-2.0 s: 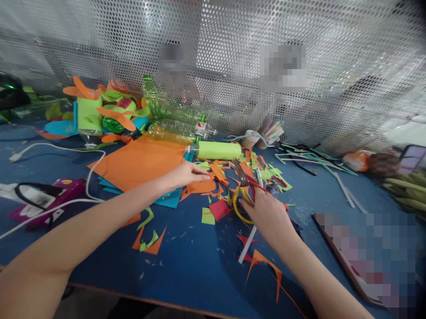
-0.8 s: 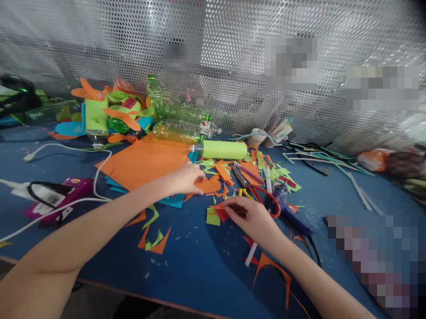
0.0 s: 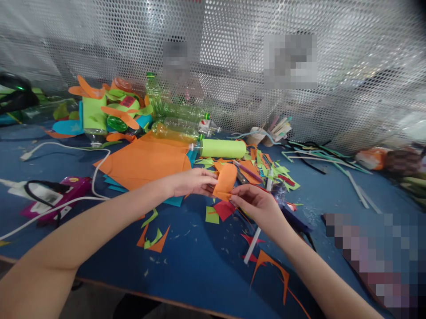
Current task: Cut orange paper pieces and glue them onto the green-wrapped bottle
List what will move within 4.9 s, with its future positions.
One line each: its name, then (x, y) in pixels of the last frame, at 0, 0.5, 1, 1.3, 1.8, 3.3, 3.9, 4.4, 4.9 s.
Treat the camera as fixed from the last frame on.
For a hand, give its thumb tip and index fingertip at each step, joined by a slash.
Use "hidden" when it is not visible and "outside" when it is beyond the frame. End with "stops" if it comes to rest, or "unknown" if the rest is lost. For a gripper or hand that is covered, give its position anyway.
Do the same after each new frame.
orange rounded paper piece: (225, 181) (223, 179) (222, 192) (218, 204) (215, 211) (225, 211) (223, 220) stops
blue hot glue gun: (290, 214) (290, 214) (290, 214) (290, 214) (290, 214) (290, 214) (282, 202) hidden hidden
left hand: (221, 183)/(226, 184) (225, 192)/(229, 178) (219, 186)/(226, 178) (219, 202)/(225, 196) (216, 211)/(223, 194) (229, 238)/(222, 231) (222, 208)/(223, 208) (217, 207)/(217, 210) (215, 200)/(215, 204)
right hand: (232, 197)/(233, 195) (232, 196)/(232, 195) (236, 195)/(237, 196) (234, 197)/(235, 197) (233, 198)/(237, 198) (232, 207)/(231, 210) (288, 216)/(285, 209) unknown

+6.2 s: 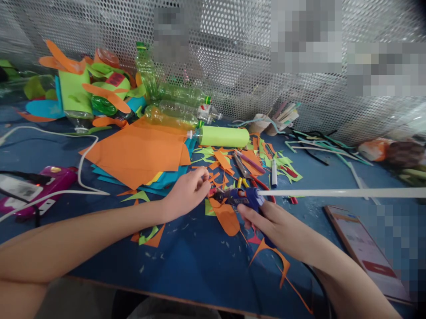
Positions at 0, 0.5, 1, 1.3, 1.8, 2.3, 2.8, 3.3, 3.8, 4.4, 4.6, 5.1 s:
orange rounded paper piece: (226, 216) (226, 216) (226, 216) (226, 216) (226, 216) (226, 216) (226, 216) (224, 208) (220, 211) (219, 210) (223, 225) (222, 223)
blue hot glue gun: (249, 198) (248, 200) (251, 199) (254, 197) (257, 196) (293, 191) (291, 198) stops
thin orange paper strip: (214, 178) (214, 179) (214, 179) (214, 178) (214, 177) (214, 175) (225, 187) (227, 187) (218, 198) stops
left hand: (208, 182)/(209, 185) (208, 181)/(209, 184) (208, 181)/(208, 184) (209, 182)/(208, 184) (208, 182)/(209, 184) (208, 179)/(208, 183) (218, 191)/(219, 192) (237, 249)/(233, 216) (240, 279)/(231, 233) (241, 271)/(230, 234) (224, 204)/(220, 203) (215, 200)/(213, 203)
right hand: (241, 207)/(246, 223) (250, 222)/(238, 213) (253, 220)/(238, 213) (267, 214)/(242, 207) (262, 214)/(248, 212) (289, 199)/(293, 191) (240, 195)/(232, 188) (240, 187)/(235, 187) (227, 199)/(225, 201) (225, 199)/(223, 201) stops

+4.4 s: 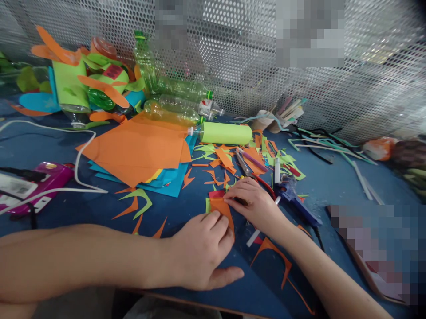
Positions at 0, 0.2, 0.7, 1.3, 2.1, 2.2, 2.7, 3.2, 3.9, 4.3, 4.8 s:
orange rounded paper piece: (221, 210) (224, 225) (224, 223) (224, 223) (225, 224) (225, 225) (225, 220) (231, 217) (227, 221) (224, 217) (222, 215)
thin orange paper strip: (219, 198) (219, 199) (220, 200) (220, 201) (219, 202) (219, 202) (223, 196) (229, 193) stops
left hand: (243, 274)/(231, 234) (226, 203)/(221, 202) (216, 199)/(214, 202) (214, 200)/(215, 203) (213, 204)/(210, 203) (214, 205)/(215, 197) (219, 199)/(224, 196) (225, 195)/(225, 192) (224, 195)/(227, 194) stops
right hand: (227, 198)/(225, 200) (227, 199)/(225, 201) (227, 199)/(223, 199) (228, 201)/(223, 202) (233, 207)/(224, 207) (233, 206)/(226, 205) (234, 199)/(228, 198) (240, 197)/(231, 194) (238, 199)/(234, 196) (235, 197)/(234, 193) (236, 199)/(231, 191)

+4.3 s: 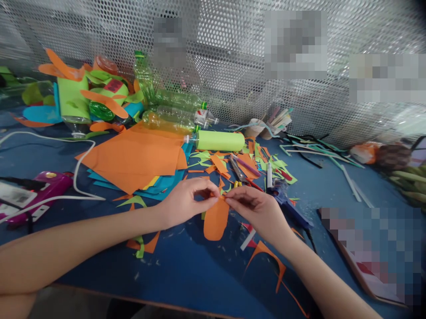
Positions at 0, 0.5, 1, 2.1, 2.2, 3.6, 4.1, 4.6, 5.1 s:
orange rounded paper piece: (216, 220) (214, 218) (216, 218) (216, 211) (217, 210) (224, 202) (221, 194) (220, 187) (220, 187)
left hand: (215, 198)/(220, 199) (217, 198)/(222, 199) (218, 202)/(227, 201) (215, 196)/(219, 186) (215, 195)/(218, 187) (219, 195)/(221, 192) (213, 184)/(214, 181) (194, 170)/(193, 172) (210, 190)/(211, 190)
right hand: (228, 201)/(226, 198) (228, 203)/(224, 196) (230, 204)/(222, 202) (229, 201)/(225, 189) (231, 200)/(226, 191) (236, 194)/(233, 189) (238, 190)/(236, 190) (236, 188)/(233, 176) (226, 200)/(221, 201)

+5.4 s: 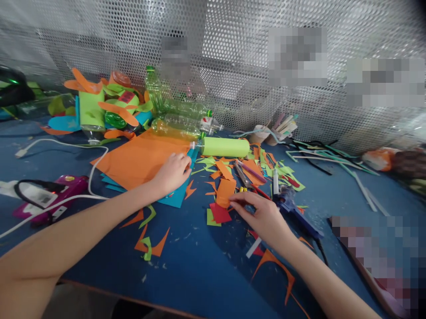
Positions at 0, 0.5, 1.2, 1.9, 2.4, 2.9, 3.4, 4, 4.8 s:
orange rounded paper piece: (226, 192) (228, 187) (226, 190) (227, 192) (227, 192) (227, 192) (222, 181) (222, 195) (233, 190)
orange rounded paper piece: (199, 176) (231, 206) (221, 230) (218, 244) (221, 245) (223, 235) stops
blue hot glue gun: (293, 207) (293, 207) (293, 207) (293, 207) (287, 205) (292, 195) (279, 203) (276, 215) (284, 224)
left hand: (192, 168)/(191, 168) (219, 185)/(220, 188) (218, 209)/(219, 209) (215, 222)/(220, 214) (221, 222)/(217, 224) (220, 216)/(217, 220) (209, 185)/(210, 189) (211, 184)/(215, 186) (217, 188)/(221, 192)
right hand: (236, 203)/(229, 200) (250, 188)/(246, 185) (236, 204)/(229, 205) (229, 221)/(225, 223) (273, 204)/(271, 200) (289, 207)/(295, 203) (257, 204)/(259, 219) (261, 224)/(267, 236) (270, 238)/(263, 238)

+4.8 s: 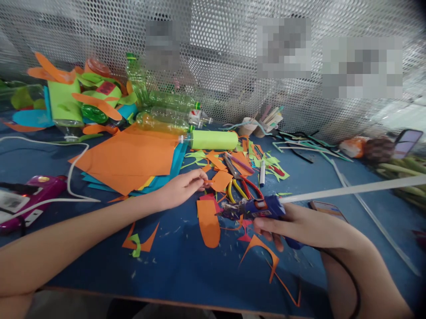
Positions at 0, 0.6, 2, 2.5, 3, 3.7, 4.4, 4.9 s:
orange rounded paper piece: (220, 182) (213, 168) (200, 160) stops
orange rounded paper piece: (209, 223) (209, 223) (206, 212) stops
blue hot glue gun: (263, 209) (261, 208) (236, 202) (236, 201) (233, 201) (235, 203) (245, 203) (240, 203)
left hand: (204, 180)/(209, 184) (202, 172)/(207, 173) (215, 245)/(222, 232) stops
right hand: (254, 224)/(249, 225) (252, 220)/(256, 228) (224, 208)/(227, 214) (227, 208)/(225, 212) (222, 208)/(221, 209) (224, 210)/(219, 209) (235, 212)/(231, 210) (231, 212)/(224, 210)

